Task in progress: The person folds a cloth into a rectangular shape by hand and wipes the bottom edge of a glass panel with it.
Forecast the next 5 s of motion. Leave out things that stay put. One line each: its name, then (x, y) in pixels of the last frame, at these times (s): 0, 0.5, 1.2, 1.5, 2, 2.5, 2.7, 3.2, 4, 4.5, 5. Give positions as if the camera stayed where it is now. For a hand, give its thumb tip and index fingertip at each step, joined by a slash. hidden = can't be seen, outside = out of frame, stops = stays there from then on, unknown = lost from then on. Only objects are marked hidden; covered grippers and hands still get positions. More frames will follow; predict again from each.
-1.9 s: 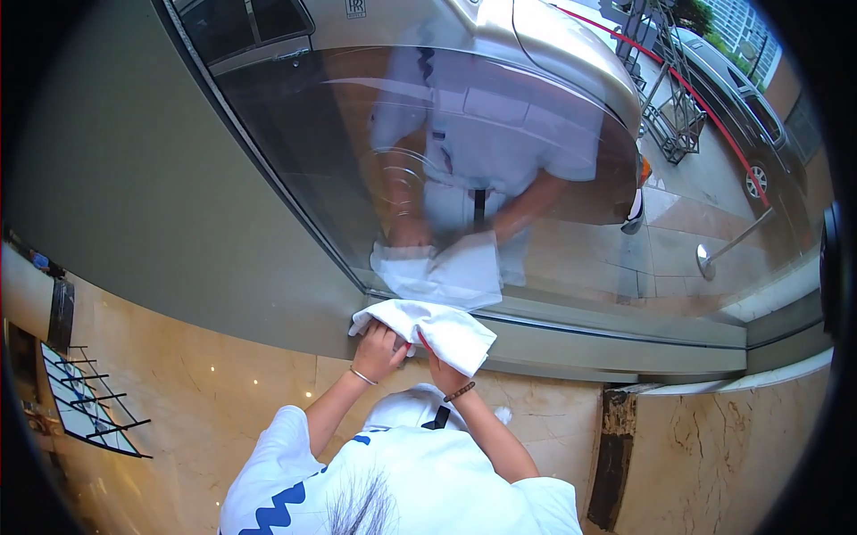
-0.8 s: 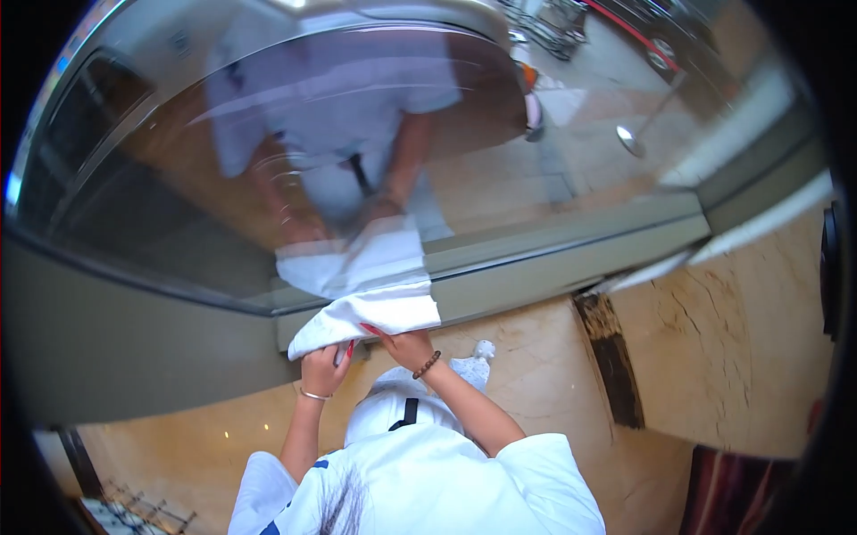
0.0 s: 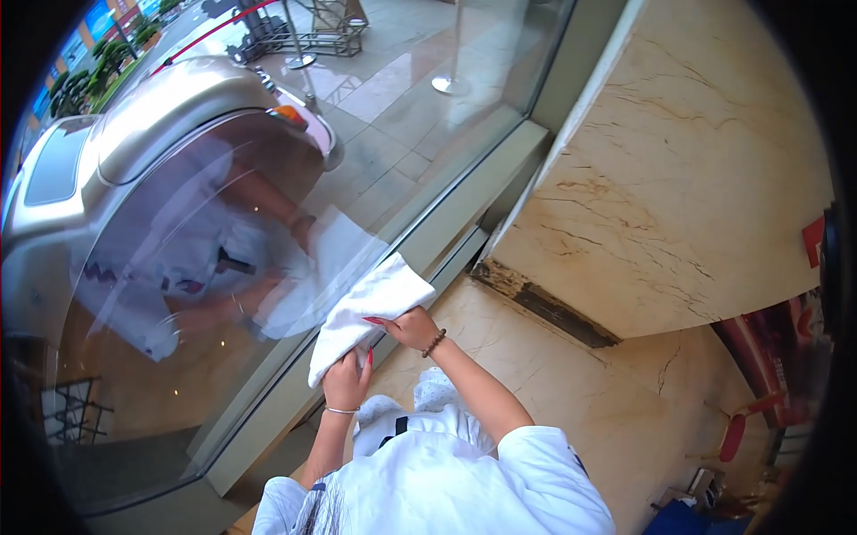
white cloth: (367, 309) (516, 162) (531, 68) (503, 78) (461, 108) (398, 384) (324, 459) outside outside hidden hidden
left hand: (368, 360)/(354, 343) (514, 202)/(502, 180) (531, 92)/(522, 78) (506, 104)/(497, 90) (465, 135)/(460, 123) (405, 460)/(383, 428) (342, 501)/(322, 487) outside outside unknown
right hand: (380, 319)/(369, 310) (524, 169)/(521, 160) (538, 71)/(537, 70) (516, 81)/(514, 81) (481, 117)/(479, 115) (429, 390)/(412, 374) (361, 468)/(348, 450) outside outside unknown

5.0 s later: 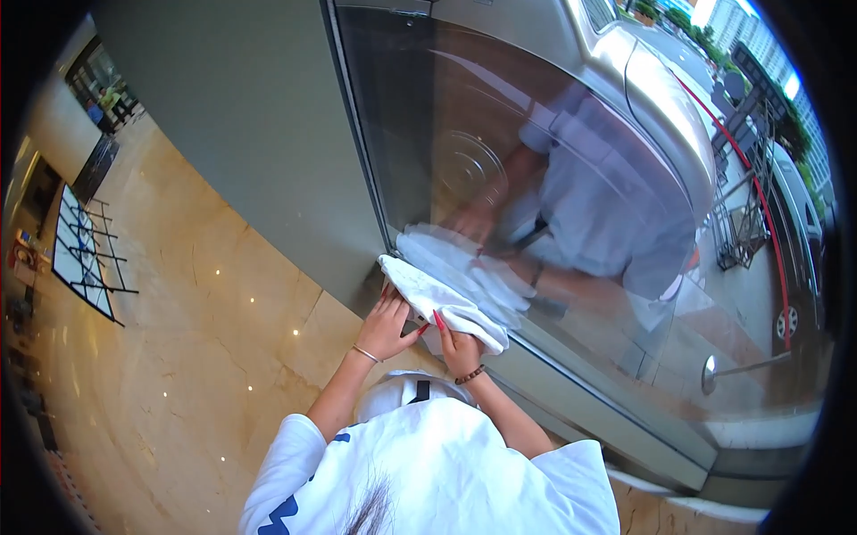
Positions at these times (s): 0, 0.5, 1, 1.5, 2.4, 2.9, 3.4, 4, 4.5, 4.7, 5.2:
white cloth: (443, 305) (443, 300) (306, 230) (310, 230) (454, 290) (392, 201) (396, 196) (392, 202) (400, 214) (396, 232) (391, 258)
left hand: (418, 331)/(408, 295) (416, 324)/(417, 301) (290, 229)/(297, 239) (297, 232)/(303, 228) (432, 277)/(432, 278) (379, 196)/(382, 191) (383, 186)/(383, 193) (379, 192)/(382, 199) (381, 207)/(382, 208) (375, 220)/(376, 218) (367, 243)/(370, 241)
right hand: (439, 327)/(440, 317) (444, 322)/(446, 315) (295, 232)/(299, 231) (315, 236)/(315, 237) (466, 298)/(463, 302) (399, 207)/(400, 205) (411, 201)/(410, 212) (422, 215)/(410, 212) (433, 226)/(425, 224) (430, 246)/(421, 246) (418, 270)/(417, 267)

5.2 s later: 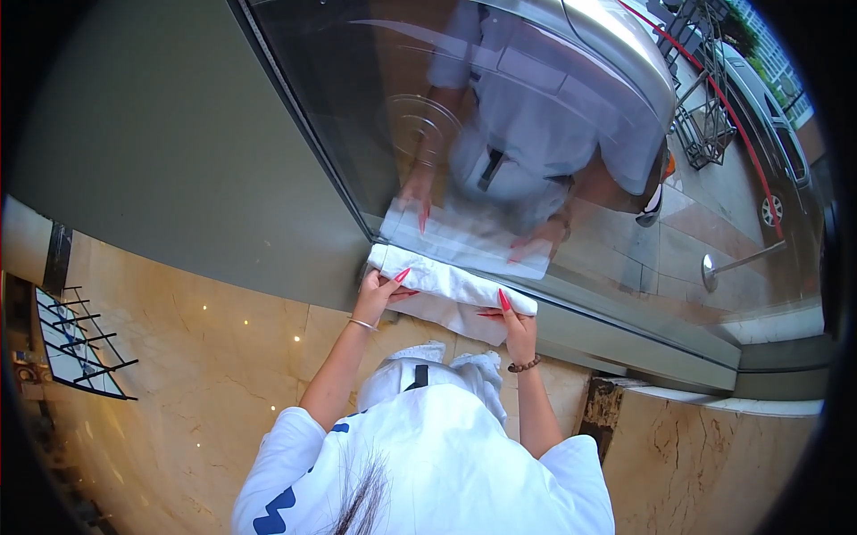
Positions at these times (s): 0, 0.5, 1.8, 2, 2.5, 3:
white cloth: (450, 290) (431, 245) (615, 268) (574, 237) (615, 244) (634, 260)
left hand: (398, 276)/(399, 268) (374, 231)/(373, 223) (581, 243)/(573, 257) (558, 224)/(552, 242) (582, 228)/(576, 232) (615, 247)/(607, 249)
right hand: (505, 302)/(496, 293) (474, 263)/(472, 255) (639, 284)/(636, 276) (605, 261)/(605, 246) (640, 249)/(634, 242) (654, 261)/(644, 256)

